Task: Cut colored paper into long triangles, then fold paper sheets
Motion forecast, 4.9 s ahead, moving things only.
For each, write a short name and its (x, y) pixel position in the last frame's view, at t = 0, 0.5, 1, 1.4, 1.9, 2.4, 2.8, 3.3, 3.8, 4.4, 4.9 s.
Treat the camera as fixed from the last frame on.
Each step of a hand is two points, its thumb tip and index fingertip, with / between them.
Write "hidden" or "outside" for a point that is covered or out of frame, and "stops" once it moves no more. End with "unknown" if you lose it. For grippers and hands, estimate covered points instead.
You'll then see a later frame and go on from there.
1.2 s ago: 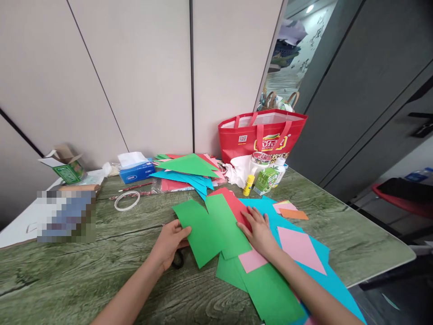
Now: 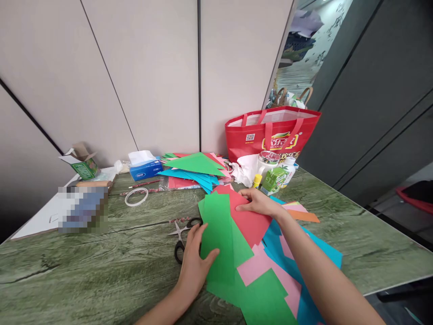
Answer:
stack of colored paper strips: (219, 237) (214, 228) (181, 203) (134, 199) (165, 205) (159, 204) (165, 202) (178, 213) (184, 213) (177, 211) (178, 218)
left hand: (215, 249)/(208, 226) (213, 217)/(209, 212) (173, 197)/(169, 191) (126, 197)/(121, 190) (157, 197)/(158, 190) (147, 199)/(145, 191) (150, 196)/(150, 188) (166, 197)/(168, 191) (169, 199)/(171, 192) (162, 198)/(166, 191) (167, 199)/(171, 191)
right hand: (234, 209)/(237, 206) (223, 207)/(215, 194) (231, 240)/(224, 222) (249, 214)/(243, 206) (223, 200)/(216, 183) (188, 225)/(184, 193) (256, 169)/(247, 152) (184, 205)/(182, 192) (288, 273)/(282, 230) (246, 239)/(249, 208) (259, 233)/(264, 217)

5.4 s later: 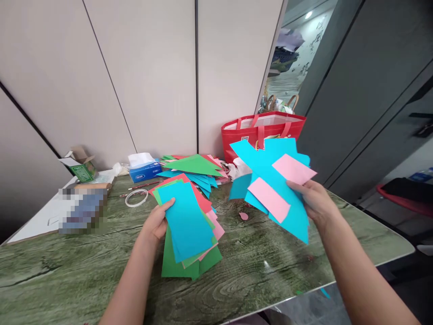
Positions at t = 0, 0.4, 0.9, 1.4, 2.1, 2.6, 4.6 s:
stack of colored paper strips: (187, 222) (196, 230) (209, 221) (204, 229) (200, 230) (199, 233) (186, 257)
left hand: (178, 199)/(180, 193) (180, 197)/(193, 199) (179, 195)/(189, 195) (187, 201)/(186, 196) (183, 198)/(180, 195) (173, 204)/(189, 196) (157, 193)/(176, 188)
right hand: (285, 182)/(284, 176) (246, 166)/(247, 159) (238, 203)/(236, 191) (215, 195)/(211, 190) (198, 208)/(201, 194) (194, 209)/(193, 213) (189, 266)/(174, 258)

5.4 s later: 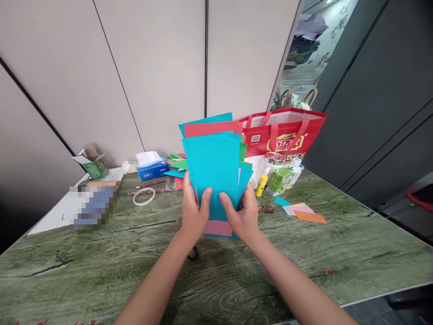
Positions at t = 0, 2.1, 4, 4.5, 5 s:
stack of colored paper strips: (214, 173) (229, 221) (288, 248) stops
black-handled scissors: (192, 250) (192, 250) (195, 225) (180, 227) (189, 228)
left hand: (209, 192)/(188, 171) (243, 260)/(231, 209) (187, 229)/(196, 218) (175, 223)/(184, 211) (187, 225)/(195, 216)
right hand: (222, 198)/(233, 181) (221, 232)/(236, 185) unknown

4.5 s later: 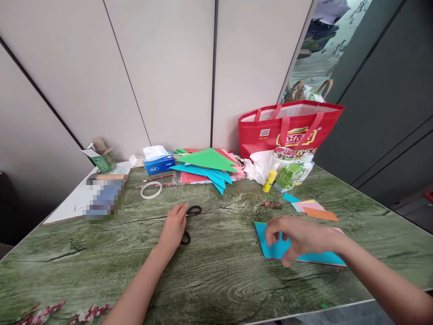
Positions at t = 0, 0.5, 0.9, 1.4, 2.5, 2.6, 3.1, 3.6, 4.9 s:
black-handled scissors: (187, 219) (196, 221) (195, 222) (194, 220) (197, 235) (199, 249) (208, 222) (268, 223) (278, 220)
pile of folded paper triangles: (206, 165) (206, 165) (204, 163) hidden (207, 165) (201, 180) (196, 197) stops
green paper sheet: (208, 159) (208, 159) (206, 159) hidden (210, 161) (206, 177) (198, 199) (198, 199) (210, 203)
left hand: (183, 216)/(191, 205) (194, 218)/(202, 209) (195, 221)/(201, 209) (194, 222)/(203, 211) (195, 232)/(212, 220) (199, 243)/(219, 233) (202, 225)/(201, 205) (190, 221)/(203, 205) (192, 221)/(198, 210)
right hand: (290, 268)/(274, 250) (261, 223)/(247, 204) (203, 181)/(201, 157) unknown

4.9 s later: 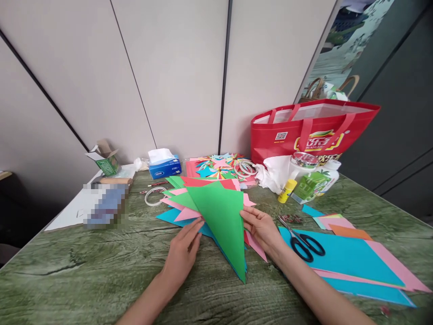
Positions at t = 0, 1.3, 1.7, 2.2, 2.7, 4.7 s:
green paper sheet: (223, 221) (220, 252) (215, 258) (218, 256) (227, 277) (221, 235)
left hand: (200, 237)/(207, 224) (194, 240)/(195, 225) (192, 237)/(193, 223) (194, 243)/(197, 226) (198, 250)/(203, 239) (192, 224)/(184, 220)
right hand: (241, 213)/(240, 210) (243, 211)/(243, 213) (241, 230)/(235, 210) (238, 227)/(236, 214) (261, 243)/(244, 252) (244, 225)/(244, 224)

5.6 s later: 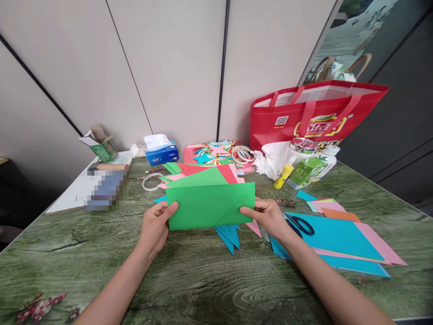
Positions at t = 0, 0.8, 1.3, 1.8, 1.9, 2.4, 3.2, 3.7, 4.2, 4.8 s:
green paper sheet: (210, 207) (214, 200) (212, 214) (211, 219) stops
left hand: (179, 205)/(177, 209) (187, 211)/(181, 193) (186, 210)/(184, 201) (180, 205)/(180, 203) stops

